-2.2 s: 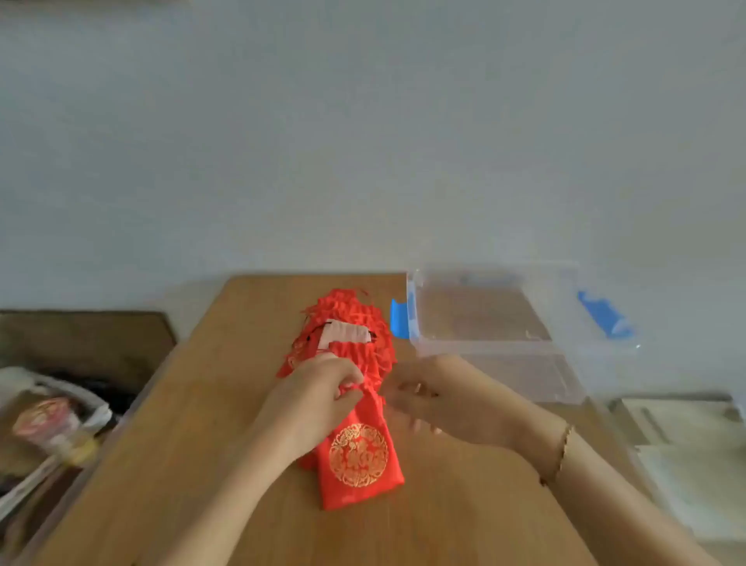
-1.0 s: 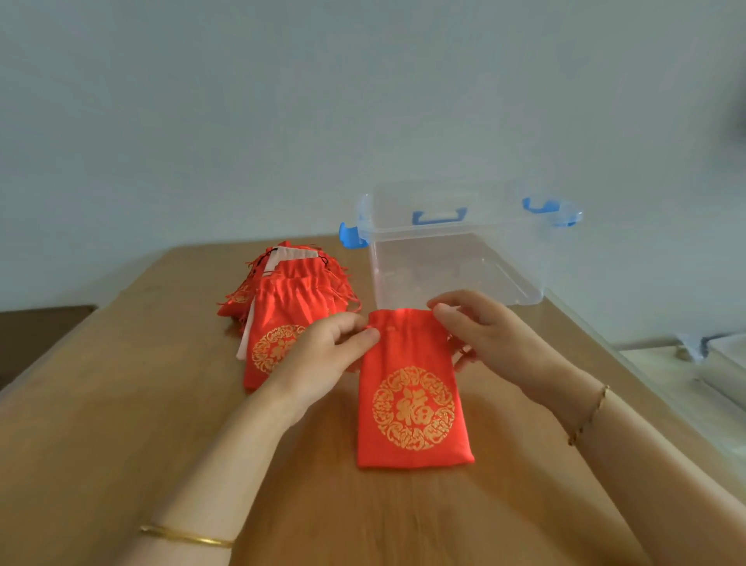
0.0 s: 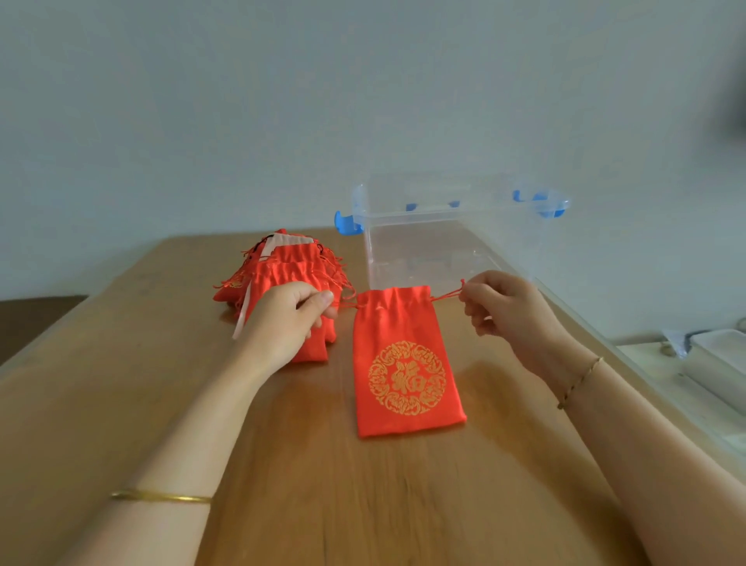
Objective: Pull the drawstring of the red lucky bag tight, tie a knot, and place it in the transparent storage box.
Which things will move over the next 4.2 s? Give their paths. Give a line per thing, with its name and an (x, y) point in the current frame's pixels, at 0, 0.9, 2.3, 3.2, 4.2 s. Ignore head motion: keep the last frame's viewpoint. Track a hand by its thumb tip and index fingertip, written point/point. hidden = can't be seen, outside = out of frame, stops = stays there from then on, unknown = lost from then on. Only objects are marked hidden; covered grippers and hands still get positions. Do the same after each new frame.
red lucky bag with gold emblem: (404, 366) (395, 369) (396, 349) (396, 303) (412, 316)
left hand: (327, 289)/(334, 313) (329, 280)/(339, 299) (359, 198)/(385, 220) (383, 193)/(396, 191) (397, 201)/(398, 159)
right hand: (464, 288)/(461, 300) (446, 307)/(434, 302) (443, 206)/(443, 218) (416, 195)/(419, 217) (403, 217)/(398, 232)

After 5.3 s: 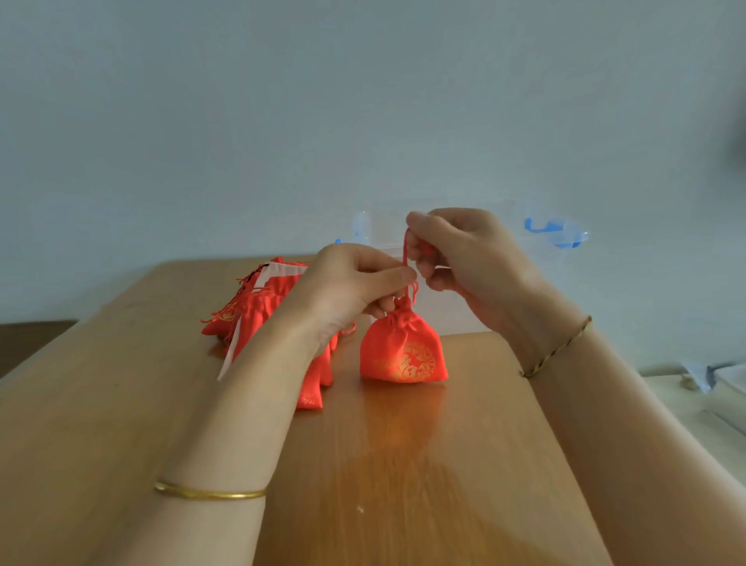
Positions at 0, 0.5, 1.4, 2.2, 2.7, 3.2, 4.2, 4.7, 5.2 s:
red lucky bag with gold emblem: (403, 348) (403, 342) (407, 352) (401, 326) (395, 162) (436, 316) stops
red lucky bag with gold emblem: (286, 350) (286, 350) (286, 350) (286, 350) (286, 350) (286, 350) (375, 348) (406, 354) (409, 351)
left hand: (421, 274)/(414, 287) (388, 257)/(392, 263) (409, 263)/(407, 252) (360, 241)/(364, 247) (366, 229)/(355, 216) (316, 255)/(317, 254) (372, 288)/(371, 258) (364, 308)/(389, 280) (344, 288)/(340, 303)
right hand: (409, 214)/(408, 246) (389, 280)/(399, 268) (408, 263)/(412, 276) (409, 310)/(407, 313) (425, 202)/(436, 197) (422, 230)/(416, 229) (399, 287)/(390, 285) (452, 282)/(454, 292) (474, 289)/(481, 305)

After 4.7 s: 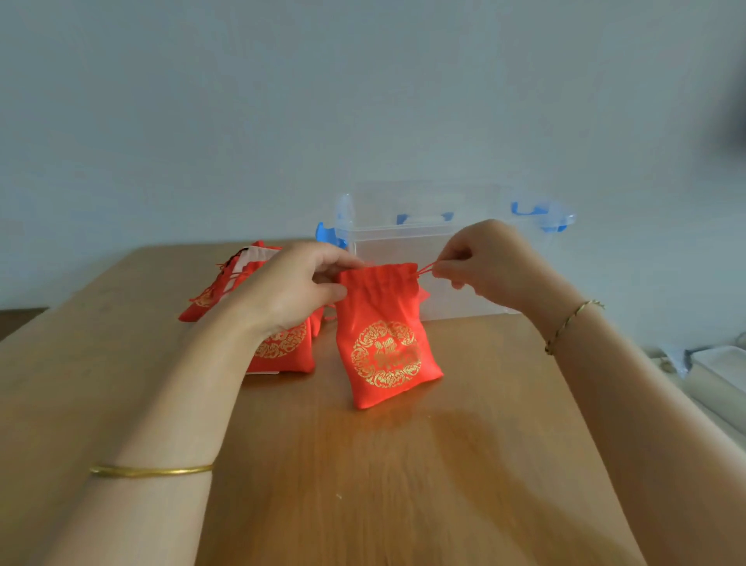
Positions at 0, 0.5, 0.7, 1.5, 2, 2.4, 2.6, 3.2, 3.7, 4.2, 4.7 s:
red lucky bag with gold emblem: (386, 338) (389, 336) (369, 317) (376, 335) (376, 334) (394, 350) (377, 345) (377, 322) (378, 343) (372, 344) (372, 341)
left hand: (345, 293)/(371, 263) (325, 272)/(320, 287) (274, 246)/(284, 265) (391, 229)/(399, 242) (385, 241)/(382, 236) (379, 234)/(405, 210) (374, 226)/(399, 195) (341, 222)/(342, 233) (397, 252)/(391, 261) (373, 242)/(370, 246) (364, 246)/(363, 244)
right hand: (436, 265)/(438, 276) (458, 273)/(464, 289) (470, 257)/(484, 276) (421, 195)/(396, 222) (395, 268)/(404, 290) (376, 257)/(368, 262) (382, 240)/(375, 251) (440, 265)/(438, 280) (392, 205)/(387, 237) (361, 268)/(379, 251) (369, 262)/(366, 254)

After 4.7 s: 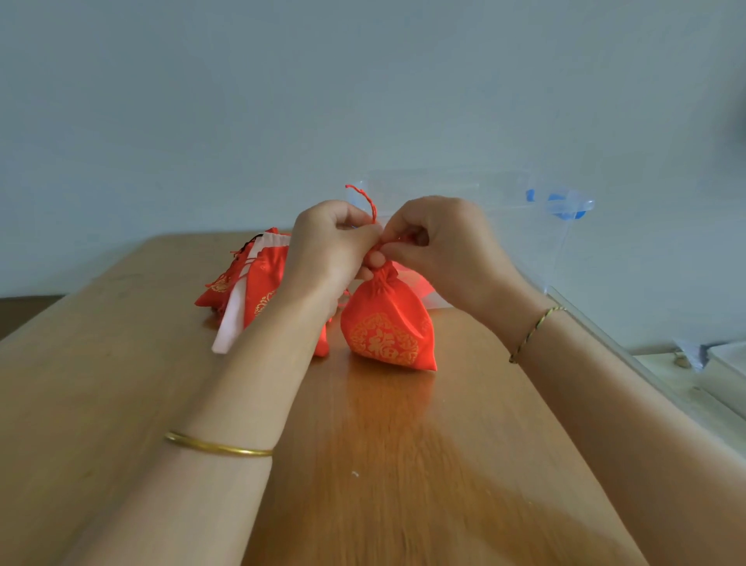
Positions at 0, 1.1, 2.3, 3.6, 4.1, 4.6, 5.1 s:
red lucky bag with gold emblem: (388, 322) (398, 312) (402, 193) (427, 275) stops
red lucky bag with gold emblem: (270, 294) (270, 294) (288, 306) (404, 314) (403, 314) (387, 295) (376, 327)
left hand: (380, 230)/(379, 227) (385, 236)/(385, 236) (298, 240)/(300, 238) (369, 272)/(378, 266) (333, 262)/(334, 264) (285, 203)/(281, 234) (418, 242)/(414, 243)
right hand: (385, 245)/(382, 238) (399, 240)/(404, 246) (427, 200)/(437, 195) (452, 279)/(437, 268) (464, 256)/(473, 273) (501, 246)/(510, 271) (429, 164)/(423, 204)

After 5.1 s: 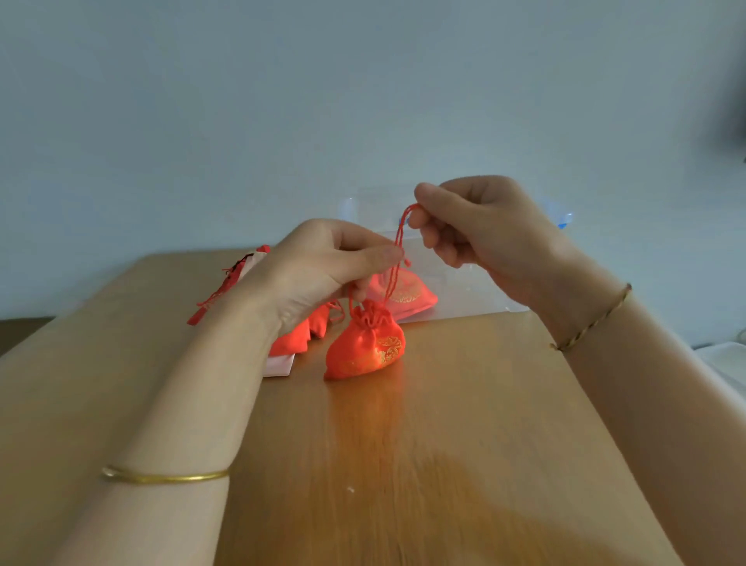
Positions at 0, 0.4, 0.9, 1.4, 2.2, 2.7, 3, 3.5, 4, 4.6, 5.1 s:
red lucky bag with gold emblem: (367, 344) (374, 343) (391, 340) (393, 347) (383, 339) (389, 347) (389, 345) (385, 333) (400, 336) (410, 342) (380, 338)
left hand: (406, 259)/(403, 260) (395, 240)/(403, 250) (390, 253)/(397, 237) (385, 237)/(409, 212) (370, 227)/(381, 247) (397, 252)/(392, 261) (385, 247)/(381, 253) (365, 236)/(359, 231) (398, 262)/(399, 248) (391, 264)/(387, 266) (365, 262)/(355, 273)
right hand: (414, 185)/(410, 223) (397, 231)/(398, 263) (416, 247)/(397, 253) (391, 252)/(374, 261) (435, 248)/(438, 266) (407, 228)/(395, 249) (380, 271)/(395, 256) (393, 260)/(392, 268) (395, 260)/(407, 267) (399, 259)/(411, 271) (400, 276)/(402, 288)

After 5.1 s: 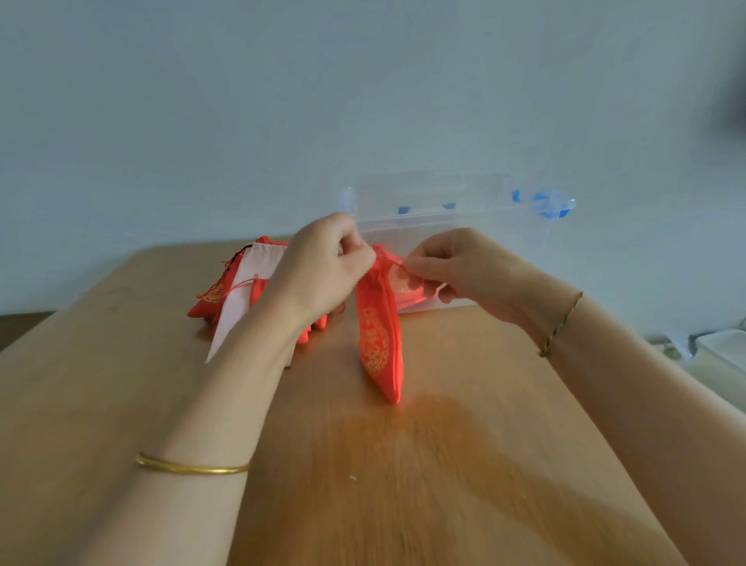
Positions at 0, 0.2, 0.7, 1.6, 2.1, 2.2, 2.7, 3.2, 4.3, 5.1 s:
red lucky bag with gold emblem: (380, 327) (380, 312) (404, 161) (390, 271) (390, 271) (390, 271) (390, 271) (390, 271) (390, 271) hidden
small plain red drawstring bag: (259, 292) (259, 292) (284, 323) (328, 314) (402, 321) (398, 328) (391, 326) (380, 316) (365, 332) (382, 338)
left hand: (364, 251)/(353, 262) (353, 243)/(351, 261) (288, 256)/(286, 259) (333, 282)/(336, 275) (359, 302)/(366, 303) (350, 303)/(357, 307) (311, 287)/(295, 305) (324, 242)/(324, 251) (374, 255)/(383, 254) (381, 251)/(399, 216)
right hand: (400, 265)/(401, 277) (354, 327)/(372, 301) (421, 159)/(422, 152) (373, 276)/(354, 254) (424, 293)/(419, 294) (435, 297)/(432, 303) (463, 281)/(467, 291) (454, 252)/(454, 269) (396, 283)/(399, 271) (383, 267)/(376, 276)

